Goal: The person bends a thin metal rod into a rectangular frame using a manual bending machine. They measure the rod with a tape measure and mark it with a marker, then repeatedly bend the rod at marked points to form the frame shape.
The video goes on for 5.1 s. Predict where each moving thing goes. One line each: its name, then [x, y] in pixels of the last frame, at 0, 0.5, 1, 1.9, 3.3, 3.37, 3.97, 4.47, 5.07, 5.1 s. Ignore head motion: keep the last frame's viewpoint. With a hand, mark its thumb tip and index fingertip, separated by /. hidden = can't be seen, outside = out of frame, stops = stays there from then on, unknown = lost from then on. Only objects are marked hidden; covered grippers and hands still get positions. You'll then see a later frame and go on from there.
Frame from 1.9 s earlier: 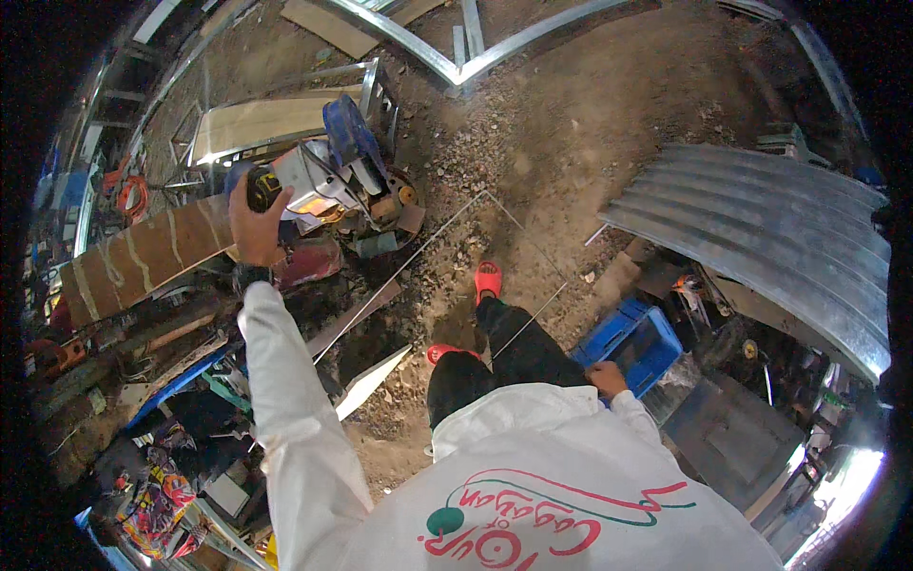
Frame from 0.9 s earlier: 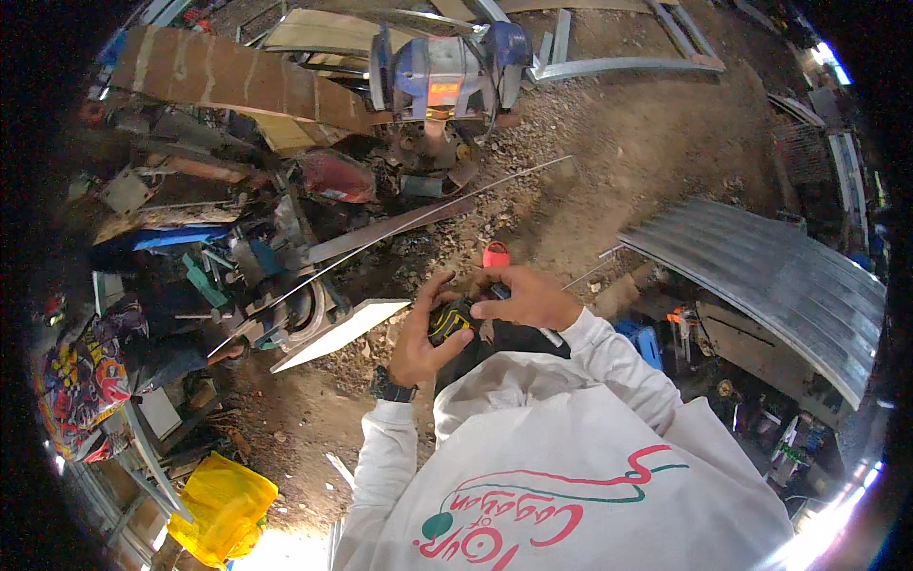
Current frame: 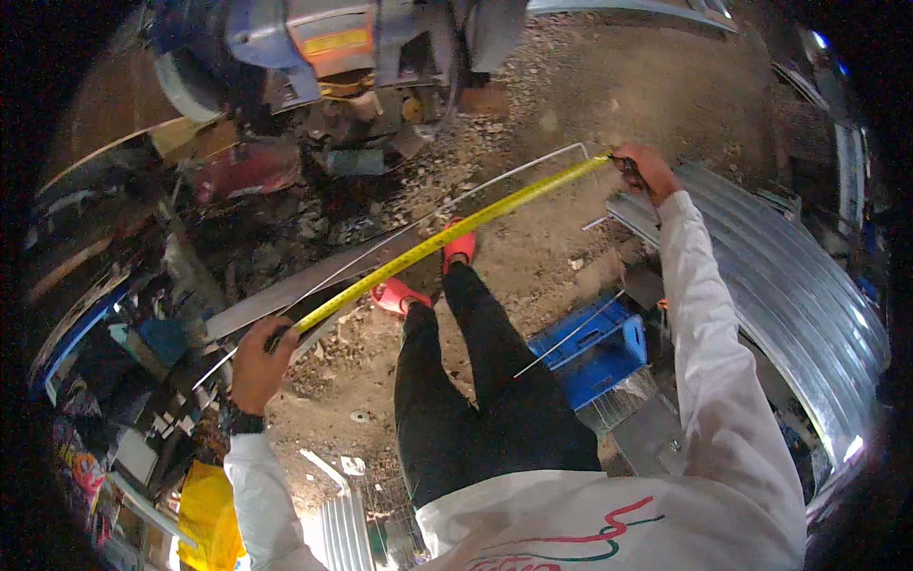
yellow and black tape measure: [278, 338] [244, 356] [230, 368] [229, 357] [229, 353] [229, 355] [220, 353] [220, 354] [224, 350] [225, 349]
white marker pen: [636, 177] [630, 191] [628, 182] [636, 168] [644, 172] [642, 171] [639, 186] [636, 202] [339, 519] [332, 520]
thin bent metal rod: [407, 228] [407, 228] [325, 279] [296, 294] [302, 294] [301, 295] [306, 292] [257, 323] stops
left hand: [292, 336]/[287, 323] [256, 351]/[248, 343] [241, 360]/[235, 353] [232, 363]/[223, 354] [228, 358]/[223, 353] stops
right hand: [616, 149]/[620, 161] [597, 144]/[594, 146] [597, 138]/[599, 143] [606, 130]/[609, 134] [613, 132]/[615, 137] [611, 133]/[613, 137] [609, 135]/[613, 140] [617, 172]/[611, 165] outside outside

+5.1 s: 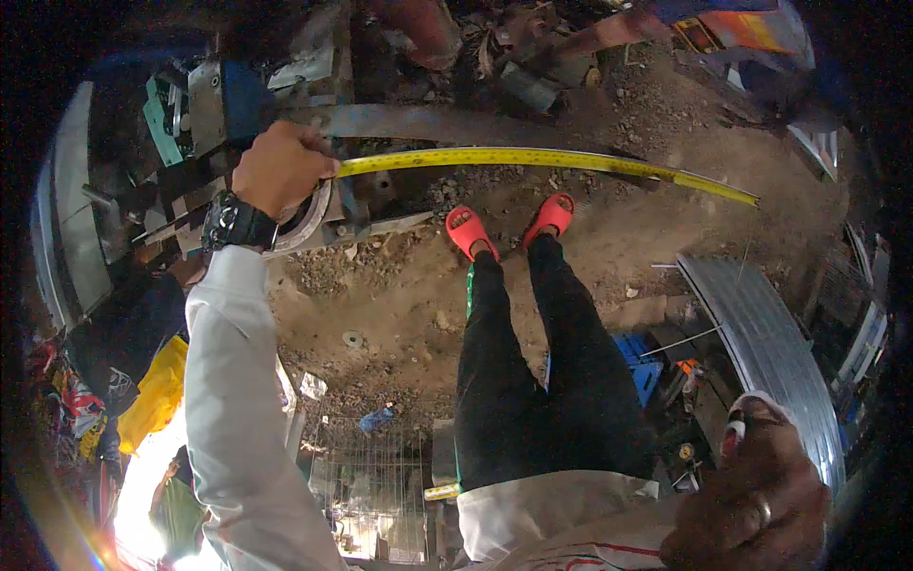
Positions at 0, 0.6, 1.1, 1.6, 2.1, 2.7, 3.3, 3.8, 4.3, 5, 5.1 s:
yellow and black tape measure: [322, 160] [318, 159] [330, 139] [335, 139] [335, 138] [335, 136] [336, 136] [328, 138] [385, 125] [423, 125] [422, 127]
white marker pen: [733, 433] [691, 171] [636, 74] [552, 88] [544, 86] [537, 87] [535, 86] [570, 141] [569, 138] [565, 130] [566, 129]
left hand: [327, 166]/[314, 158] [324, 166]/[326, 149] [339, 147]/[328, 140] [341, 143]/[332, 136] [343, 142]/[337, 140] [342, 144]/[336, 143] [341, 144]/[333, 140] [340, 146]/[331, 143] [406, 131]/[396, 120] [431, 124]/[420, 115] [431, 124]/[420, 115]
right hand: outside [760, 442]/[746, 393] [617, 87]/[587, 58] [507, 101]/[502, 96] [497, 110]/[498, 107] [493, 111]/[494, 108] [493, 110]/[494, 109] [536, 128]/[533, 106] [531, 129]/[531, 105] stops

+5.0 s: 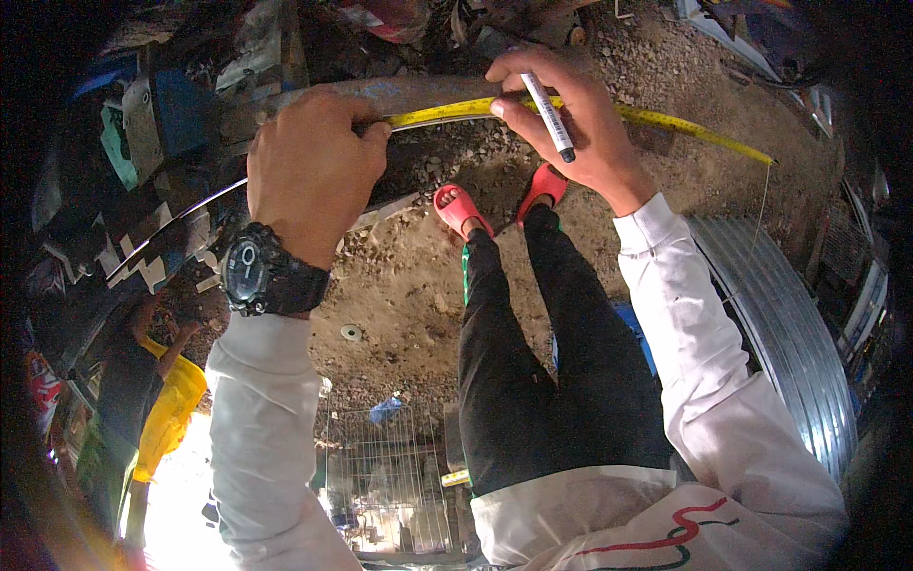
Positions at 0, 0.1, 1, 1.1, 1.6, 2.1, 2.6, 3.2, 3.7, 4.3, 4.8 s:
white marker pen: [548, 114] [549, 113] [544, 110] [544, 109] [546, 107] [544, 100] [571, 95] [539, 152] [535, 149] stops
right hand: [499, 111]/[500, 81] [500, 112]/[498, 79] [499, 108]/[498, 71] [499, 107]/[497, 70] [501, 102]/[497, 68] [500, 101]/[491, 65] [512, 83]/[508, 44] [478, 142]/[495, 127] [475, 138]/[495, 128] stops

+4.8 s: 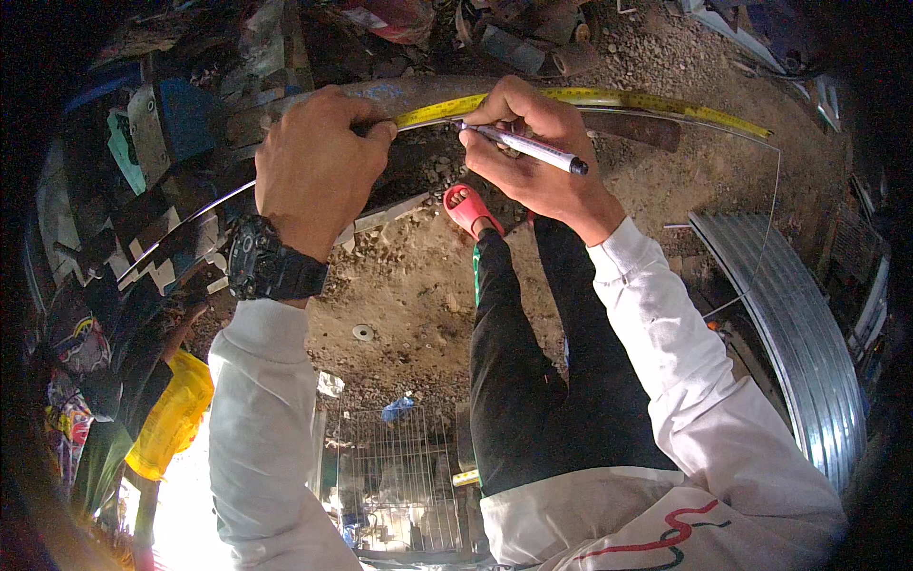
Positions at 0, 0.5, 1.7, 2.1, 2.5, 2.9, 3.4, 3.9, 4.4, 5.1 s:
yellow and black tape measure: [365, 128] [367, 127] [407, 153] [471, 373] [503, 468] outside outside [678, 566] [806, 539] hidden
white marker pen: [528, 147] [542, 147] [617, 162] hidden hidden hidden hidden [762, 561] [890, 328] [742, 111]
left hand: [383, 124]/[373, 116] [384, 124]/[373, 114] [450, 141]/[406, 97] [450, 335]/[455, 316] [540, 466]/[558, 403] outside outside [769, 550]/[748, 532] unknown
right hand: [467, 137]/[486, 129] [478, 138]/[498, 130] [564, 134]/[555, 116] unknown

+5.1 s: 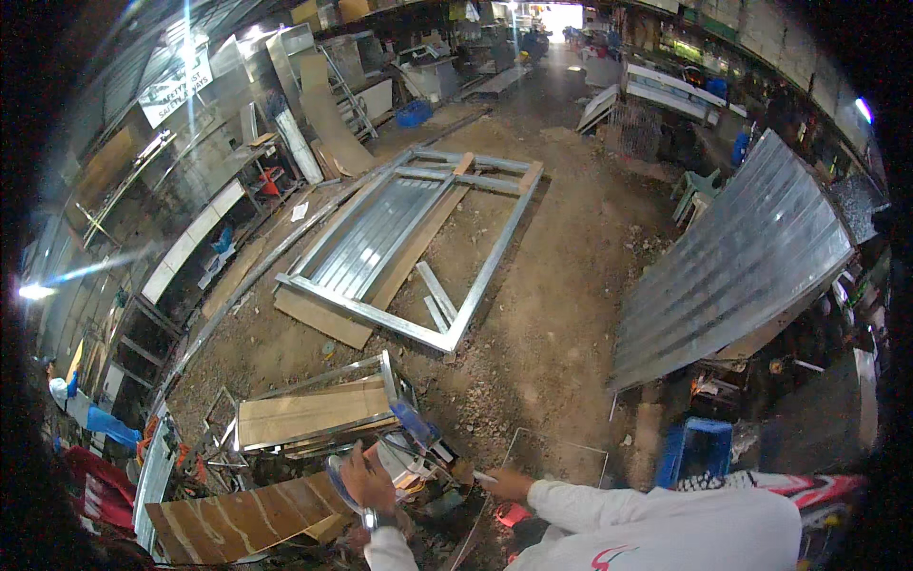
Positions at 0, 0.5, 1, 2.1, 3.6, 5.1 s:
yellow and black tape measure: hidden hidden [370, 475] [363, 536] stops
thin bent metal rod: [475, 525] [475, 525] [475, 525] [475, 525] outside outside
left hand: [372, 451]/[360, 445] [384, 438]/[361, 433] [394, 468]/[349, 441] outside outside outside
right hand: [477, 482]/[485, 488] [569, 520]/[565, 512] [595, 556]/[592, 546] outside [537, 512]/[533, 497] [523, 546]/[528, 530]

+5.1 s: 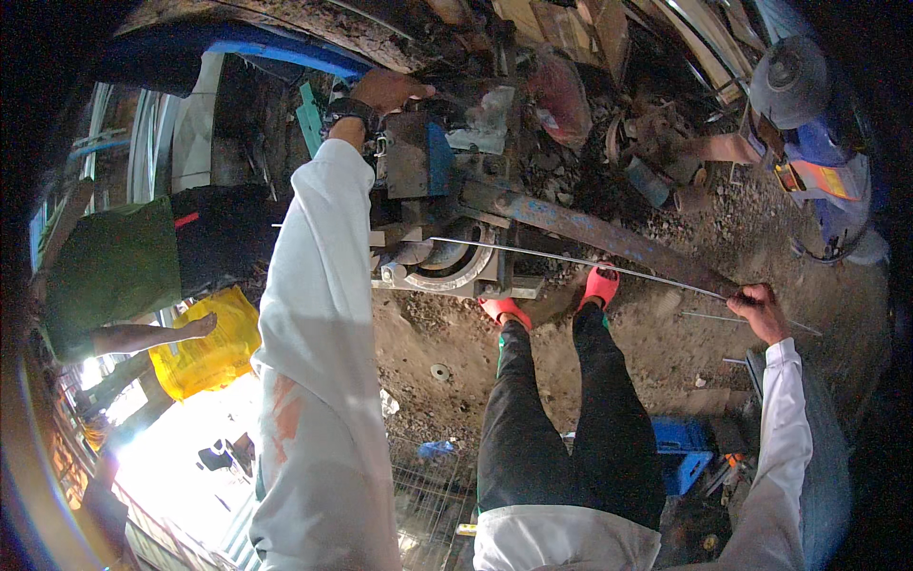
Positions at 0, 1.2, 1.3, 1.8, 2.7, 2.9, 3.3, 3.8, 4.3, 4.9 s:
thin bent metal rod: [549, 256] [480, 235] [481, 235] [523, 241] [604, 234] [597, 238] [568, 219] [520, 207] [530, 208] [514, 208]
left hand: [427, 89]/[407, 96] [322, 257]/[327, 249] [322, 241]/[331, 234] [327, 219]/[332, 219] [512, 136]/[509, 117] [491, 144]/[488, 122] [383, 214]/[380, 190] [375, 218]/[378, 204] [375, 226]/[375, 204] [380, 232]/[377, 208]
right hand: [728, 307]/[740, 303] [602, 251]/[621, 268] [604, 252]/[623, 267] [749, 307]/[755, 298] [738, 251]/[743, 243] [733, 248]/[741, 241] [779, 285]/[786, 278] [798, 285]/[812, 278] [804, 273]/[805, 272] [771, 252]/[770, 262]

